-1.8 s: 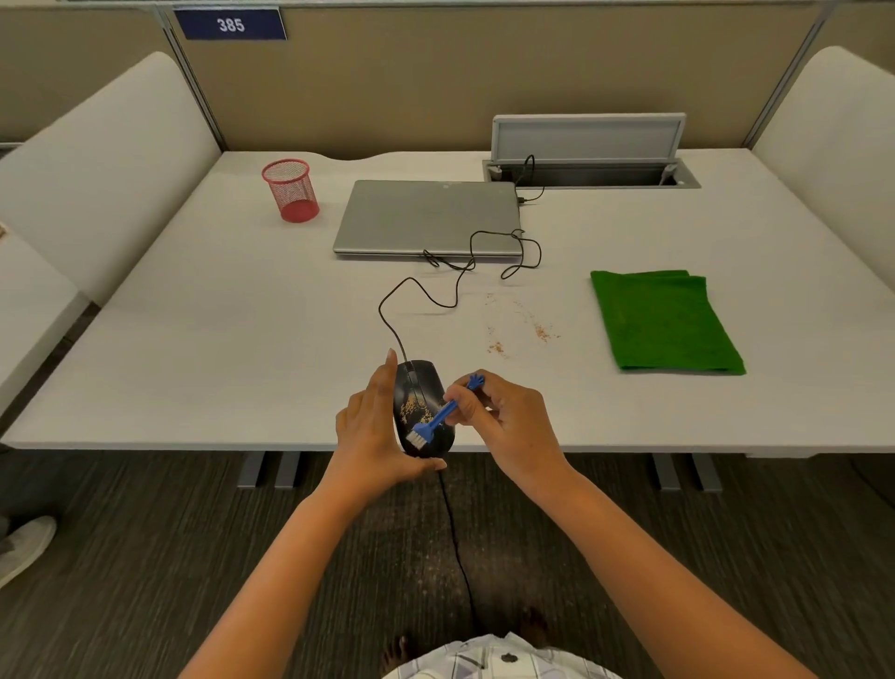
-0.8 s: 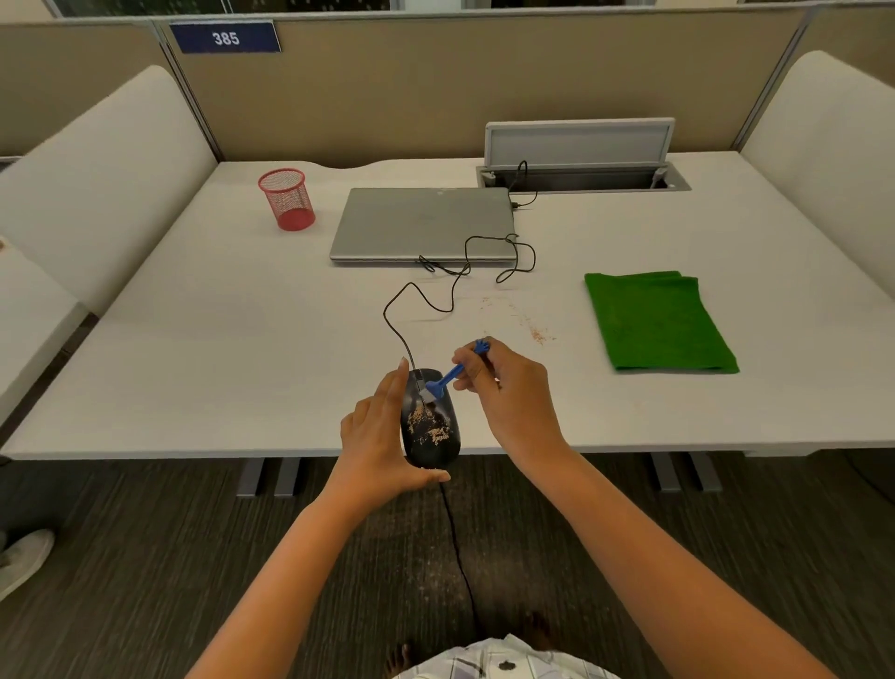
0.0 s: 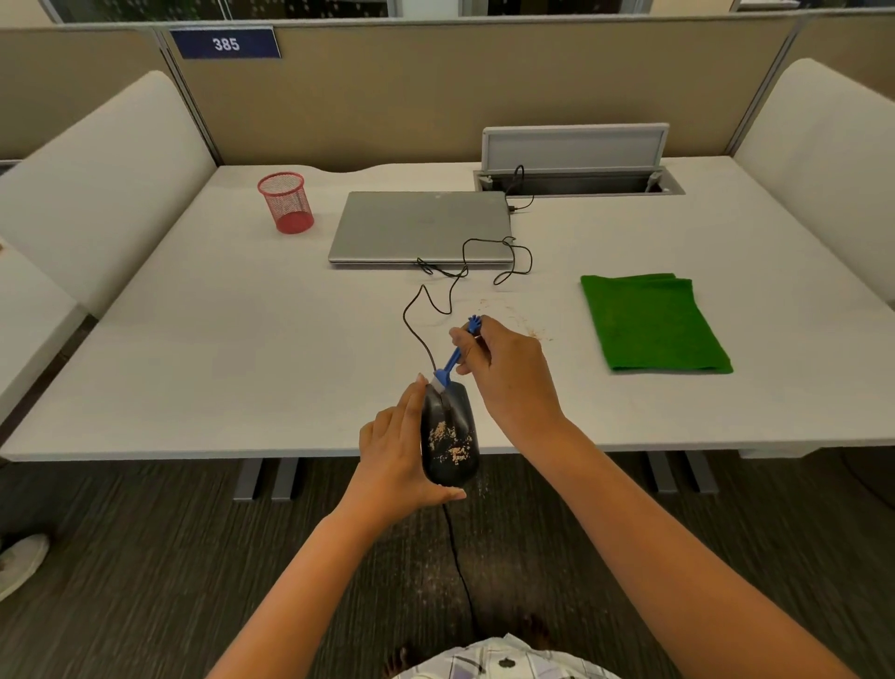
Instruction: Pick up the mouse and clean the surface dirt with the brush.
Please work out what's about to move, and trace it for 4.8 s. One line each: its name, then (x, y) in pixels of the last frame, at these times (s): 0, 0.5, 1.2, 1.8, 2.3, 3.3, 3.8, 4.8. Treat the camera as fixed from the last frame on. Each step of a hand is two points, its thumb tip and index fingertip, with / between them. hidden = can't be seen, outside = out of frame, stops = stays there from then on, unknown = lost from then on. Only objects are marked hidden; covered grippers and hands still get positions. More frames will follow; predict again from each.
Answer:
black wired mouse: (449, 434) (442, 430) (426, 418) (428, 410) (434, 417) (418, 409) (422, 410) (427, 408)
small blue brush: (457, 354) (459, 364) (458, 369) (464, 368) (448, 363) (453, 377) (464, 367) (495, 373)
left hand: (470, 493)/(424, 372) (465, 486)/(414, 371) (451, 474)/(397, 365) (453, 463)/(395, 359) (456, 474)/(403, 363) (442, 462)/(384, 360) (447, 462)/(388, 359) (453, 461)/(396, 357)
right hand: (455, 327)/(465, 337) (458, 336)/(464, 348) (463, 348)/(457, 356) (472, 351)/(464, 353) (449, 346)/(450, 354) (457, 352)/(455, 361) (474, 346)/(467, 351) (516, 343)/(503, 357)

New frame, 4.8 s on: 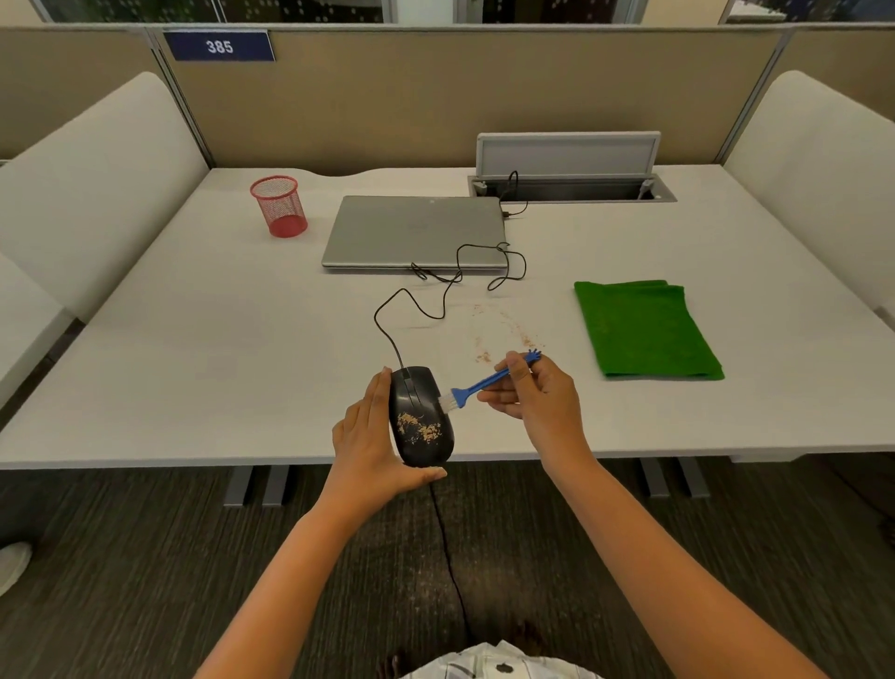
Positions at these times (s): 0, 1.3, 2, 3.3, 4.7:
small blue brush: (489, 381) (466, 399) (481, 410) (484, 427) (495, 409)
left hand: (447, 469)/(390, 364) (436, 461)/(374, 361) (439, 458)/(378, 360) (439, 455)/(373, 355) (437, 473)/(387, 361)
right hand: (511, 351)/(497, 364) (487, 375)/(471, 384) (497, 397)/(484, 397) (495, 416)/(484, 414) (518, 388)/(502, 393)

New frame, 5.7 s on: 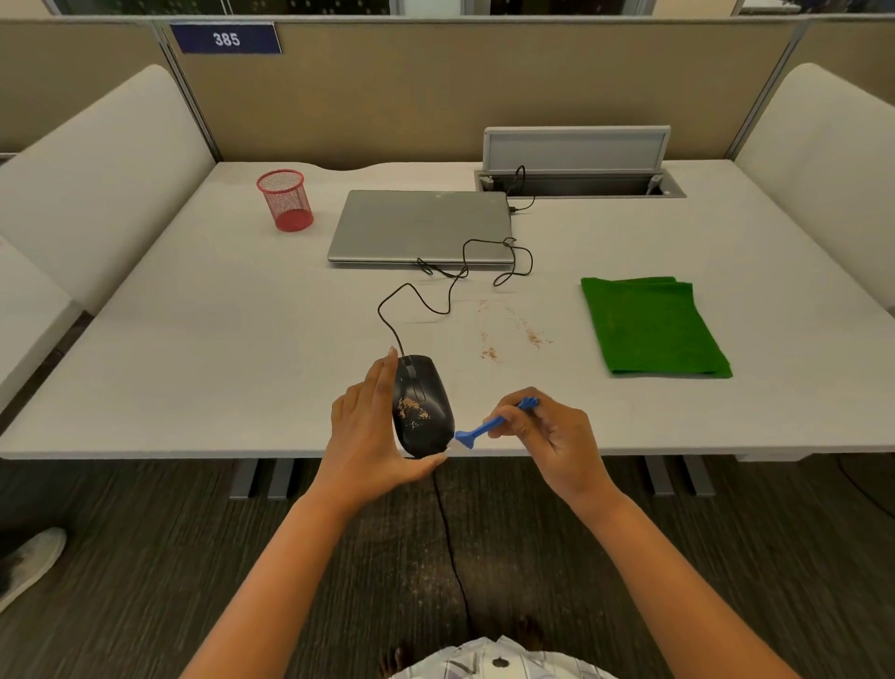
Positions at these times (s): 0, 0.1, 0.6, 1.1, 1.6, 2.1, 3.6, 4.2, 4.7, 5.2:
small blue brush: (494, 423) (499, 410) (492, 404) (475, 410) (453, 412) (488, 401) (461, 418) (451, 378) (458, 396) (457, 411)
right hand: (508, 406)/(495, 409) (519, 392)/(504, 393) (512, 385)/(498, 388) (492, 392)/(482, 393) (466, 397)/(459, 396) (505, 381)/(495, 384) (466, 418)/(453, 407) (453, 377)/(450, 365) (457, 405)/(456, 386) (457, 423)/(455, 399)

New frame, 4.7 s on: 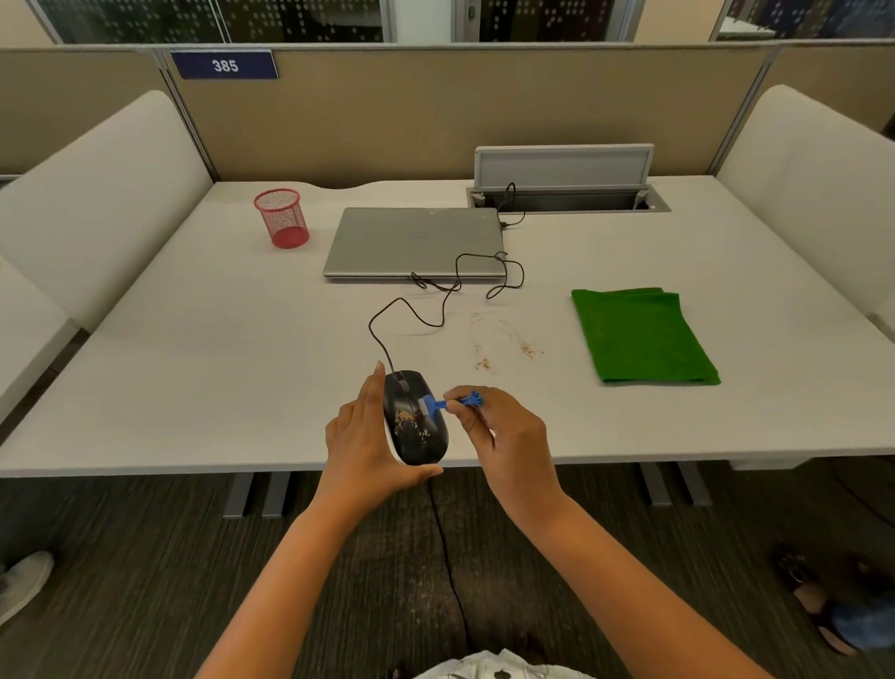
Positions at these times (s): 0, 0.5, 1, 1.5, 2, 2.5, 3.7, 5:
small blue brush: (452, 405) (451, 418) (461, 429) (470, 439) (465, 447) (470, 419) (422, 436) (454, 412)
left hand: (444, 467)/(379, 359) (442, 458)/(373, 355) (443, 458)/(376, 354) (442, 454)/(378, 351) (431, 452)/(364, 353) (438, 457)/(377, 354) (447, 454)/(384, 358) (445, 460)/(384, 350)
right hand: (450, 412)/(450, 395) (451, 430)/(449, 407) (459, 437)/(457, 417) (474, 443)/(466, 425) (469, 450)/(459, 433) (475, 418)/(464, 407) (424, 454)/(415, 427) (460, 415)/(450, 398)

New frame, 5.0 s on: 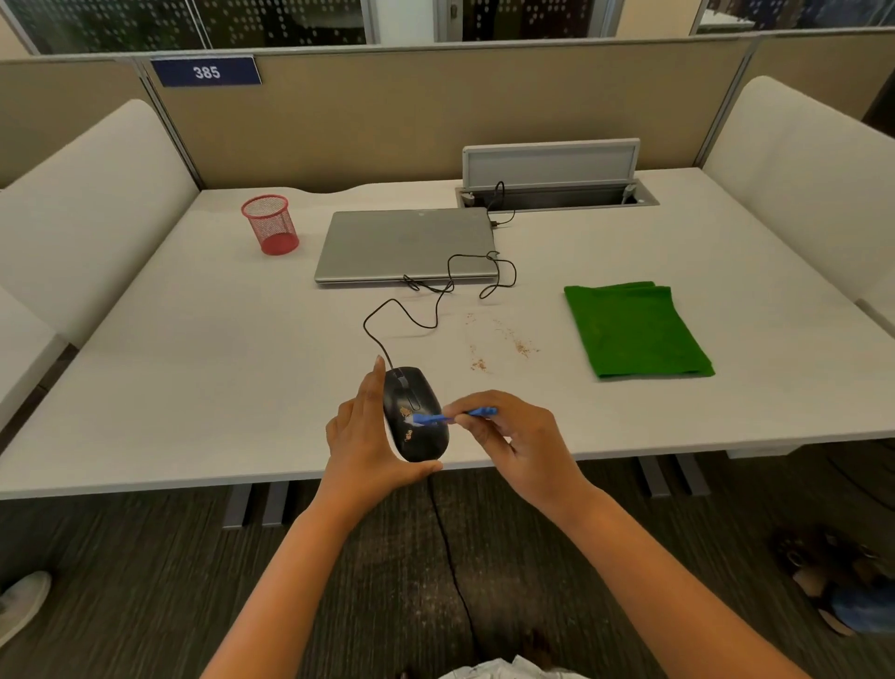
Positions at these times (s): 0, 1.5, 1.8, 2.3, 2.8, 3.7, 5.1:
black wired mouse: (415, 413) (419, 410) (407, 404) (409, 394) stops
small blue brush: (452, 416) (475, 395) (472, 400) (455, 376) (449, 394) (450, 407) (428, 412)
left hand: (445, 463)/(379, 356) (450, 459)/(385, 355) (444, 451)/(371, 350) (442, 439)/(371, 340) (438, 436)/(368, 336) stops
right hand: (458, 418)/(447, 401) (479, 395)/(469, 383) (477, 399)/(470, 389) (459, 376)/(448, 360) (448, 397)/(440, 381) (444, 409)/(438, 400) (430, 427)/(415, 399)

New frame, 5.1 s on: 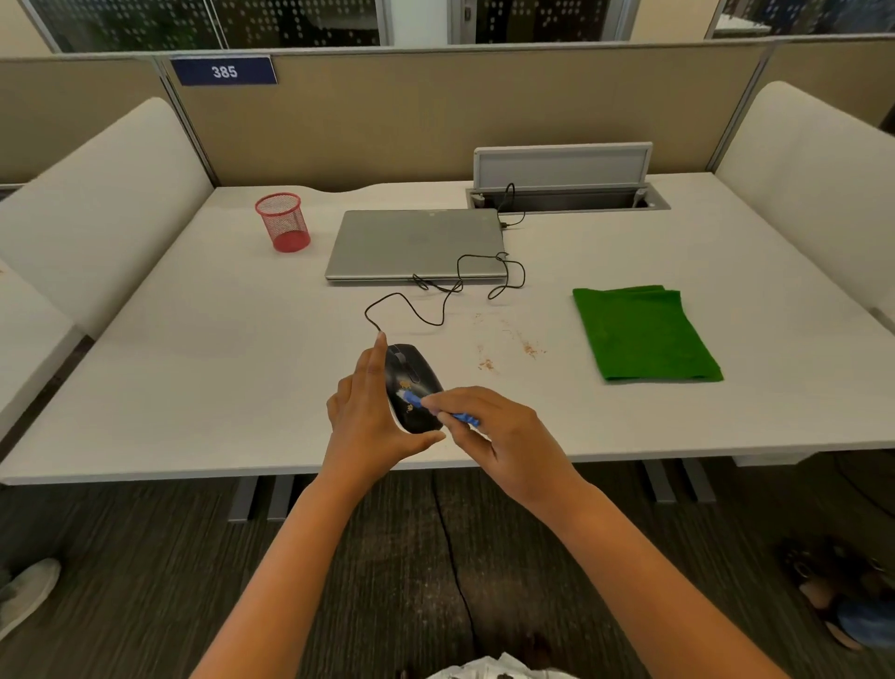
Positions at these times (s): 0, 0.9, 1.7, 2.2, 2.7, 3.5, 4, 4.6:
black wired mouse: (414, 388) (407, 385) (433, 374) (432, 384) (393, 397) (354, 412) stops
small blue brush: (438, 409) (474, 416) (489, 404) (450, 426) (392, 434) (370, 437) (360, 413) (365, 436)
left hand: (445, 430)/(380, 332) (441, 429)/(376, 331) (464, 422)/(403, 318) (461, 429)/(407, 329) (420, 442)/(369, 341) (384, 462)/(333, 351) (388, 472)/(331, 356) (384, 464)/(325, 352)
right hand: (439, 423)/(425, 395) (472, 423)/(462, 406) (490, 403)/(479, 393) (441, 438)/(436, 420) (383, 452)/(381, 431) (364, 445)/(361, 428) (354, 424)/(353, 398) (354, 449)/(361, 426)

